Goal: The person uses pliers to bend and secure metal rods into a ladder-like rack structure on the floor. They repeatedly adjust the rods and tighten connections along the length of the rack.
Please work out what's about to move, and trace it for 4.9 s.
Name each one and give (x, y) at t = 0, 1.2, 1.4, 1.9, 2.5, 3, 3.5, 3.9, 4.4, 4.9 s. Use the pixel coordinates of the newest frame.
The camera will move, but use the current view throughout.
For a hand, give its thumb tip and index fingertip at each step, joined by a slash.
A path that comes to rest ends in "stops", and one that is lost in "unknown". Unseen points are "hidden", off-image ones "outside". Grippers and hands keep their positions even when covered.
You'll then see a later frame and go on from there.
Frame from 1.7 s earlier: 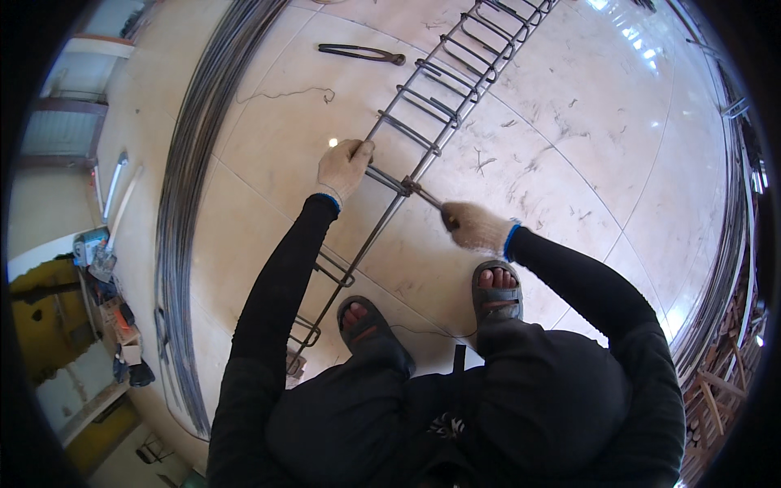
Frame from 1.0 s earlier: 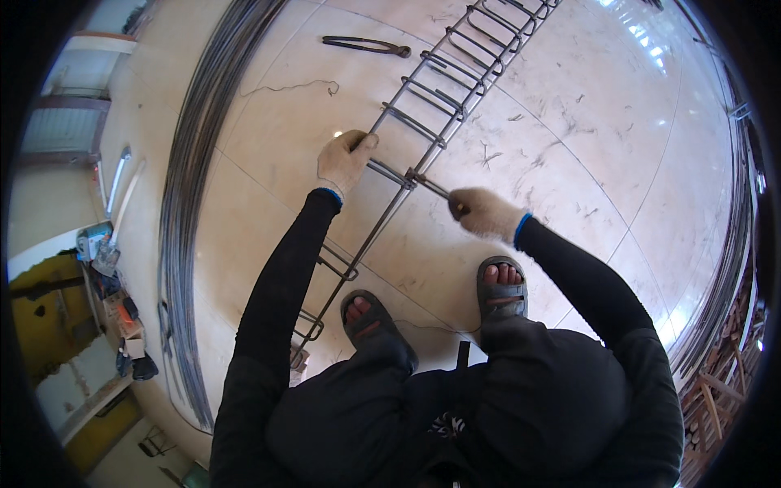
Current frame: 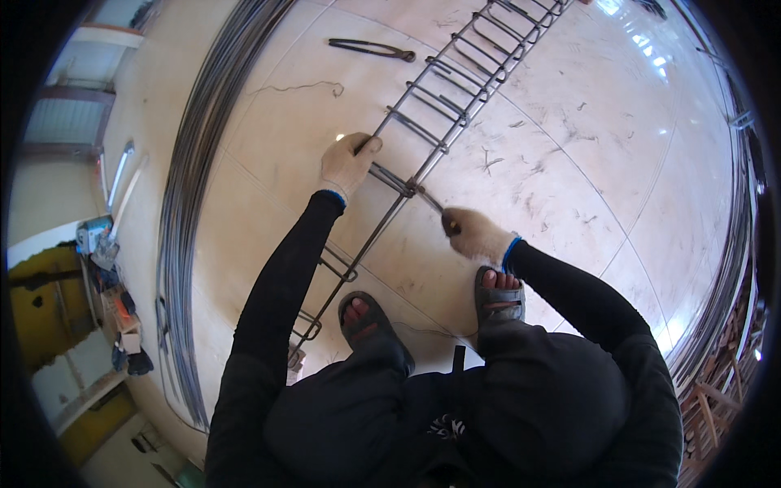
steel pincer pliers: (436, 205) (447, 191) (431, 213) (439, 201) (427, 218) (415, 228) (416, 227) (436, 211) stops
ladder-like rebar rack: (390, 181) (387, 185) (385, 187) (382, 191) (378, 194) (369, 200) (372, 200) (364, 206) (362, 215) (359, 216)
left hand: (377, 142)/(371, 148) (376, 145)/(371, 148) (375, 146)/(371, 151) (372, 140)/(370, 142) (360, 162)/(355, 169) (359, 160)/(352, 172) (356, 166)/(352, 175) (334, 186)/(319, 165) (358, 278)/(309, 234) (354, 278)/(315, 243)
right hand: (455, 238)/(449, 232) (459, 230)/(453, 224) (458, 237)/(452, 232) (456, 237)/(451, 233) (452, 244)/(447, 240) (443, 254)/(436, 250) (440, 252)/(434, 248) (453, 244)/(443, 240) (455, 241)/(439, 235) (456, 238)/(437, 228)

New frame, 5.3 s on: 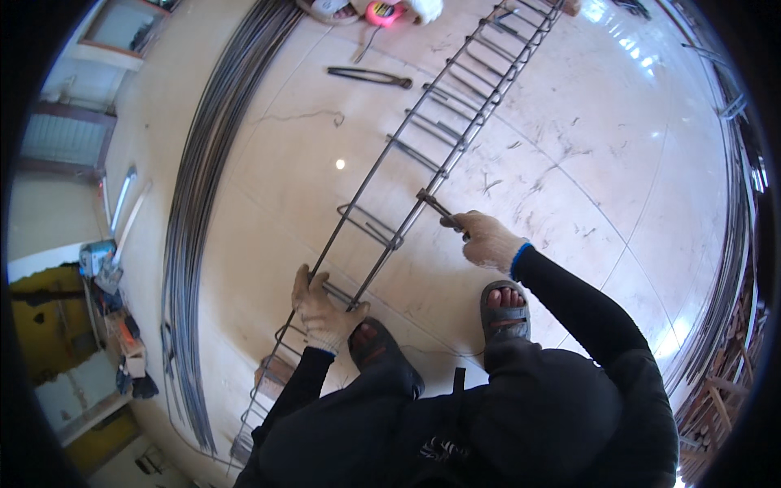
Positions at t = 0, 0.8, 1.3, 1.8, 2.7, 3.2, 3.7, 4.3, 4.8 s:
steel pincer pliers: (448, 216) (454, 219) (462, 218) (460, 229) (440, 302) (416, 331) (373, 348) (348, 367) (342, 371)
ladder-like rebar rack: (362, 242) (366, 236) (366, 240) (368, 240) (344, 271) (340, 282) (342, 283) (343, 281) (347, 276)
left hand: (361, 305)/(324, 275) (360, 305)/(325, 275) (363, 306)/(327, 274) (361, 306)/(328, 273) (358, 328)/(304, 288) (334, 350)/(287, 321) (336, 356)/(292, 322) (331, 358)/(289, 324) (324, 364)/(281, 337)
right hand: (470, 247)/(446, 221) (474, 243)/(460, 243) (475, 243)/(462, 236) (475, 253)/(474, 254) (465, 327)/(449, 324) (446, 354)/(433, 352) (393, 373)/(381, 367) (362, 389)/(362, 382) (360, 398)/(354, 392)

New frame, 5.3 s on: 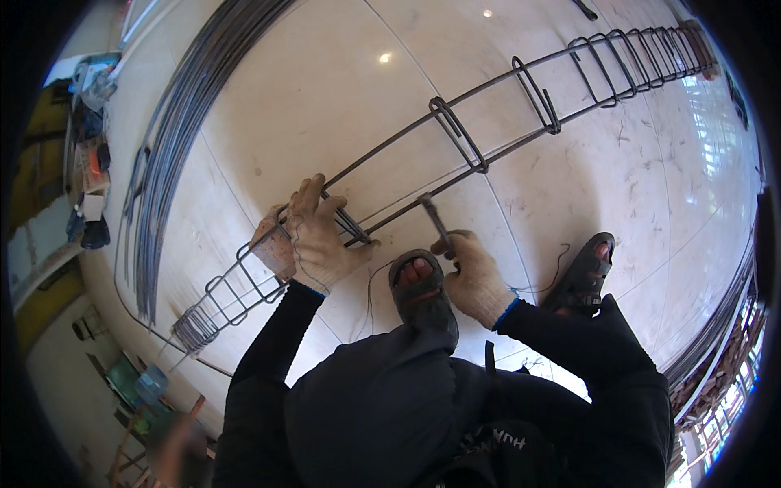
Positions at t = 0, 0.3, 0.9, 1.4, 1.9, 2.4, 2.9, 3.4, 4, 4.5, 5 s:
steel pincer pliers: (441, 228) (460, 219) (482, 207) (448, 224) (395, 253) (414, 244) (425, 248) (522, 199) (505, 181) (504, 175) (488, 183)
left hand: (367, 242)/(338, 196) (366, 240)/(345, 206) (365, 233)/(348, 208) (367, 236)/(352, 206) (361, 248)/(350, 205) (362, 249)/(350, 204) (358, 250)/(348, 205) (463, 199)/(436, 116) (456, 173)/(441, 103) (454, 176)/(438, 113) (440, 187)/(422, 120)
right hand: (455, 269)/(440, 247) (468, 266)/(456, 241) (498, 255)/(482, 234) (461, 267)/(447, 253) (410, 286)/(403, 277) (421, 276)/(410, 260) (438, 288)/(424, 255) (527, 246)/(514, 200) (529, 226)/(504, 195) (509, 227)/(492, 203) (489, 227)/(474, 209)

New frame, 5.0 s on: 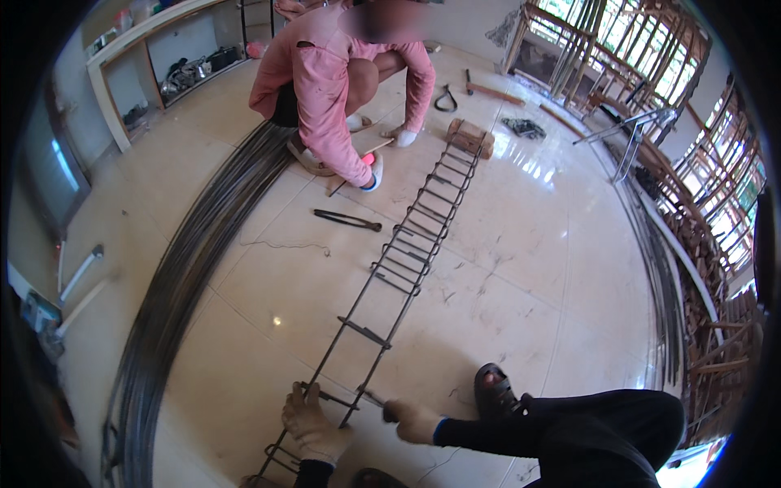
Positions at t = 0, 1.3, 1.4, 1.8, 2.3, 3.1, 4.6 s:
steel pincer pliers: (379, 403) (372, 417) (382, 400) (384, 401) (395, 395) hidden (374, 440)
ladder-like rebar rack: (339, 381) (339, 394) (340, 391) (335, 397) (334, 396) (334, 396) (329, 408)
left hand: (347, 426)/(309, 389) (343, 424)/(318, 393) (344, 424)/(318, 393) (339, 424)/(313, 397) (345, 429)/(306, 398) outside outside
right hand: (400, 429)/(383, 425) (413, 429)/(400, 428) (415, 421)/(402, 419) (423, 414)/(399, 413) (431, 414)/(402, 402) (362, 461)/(336, 462) outside

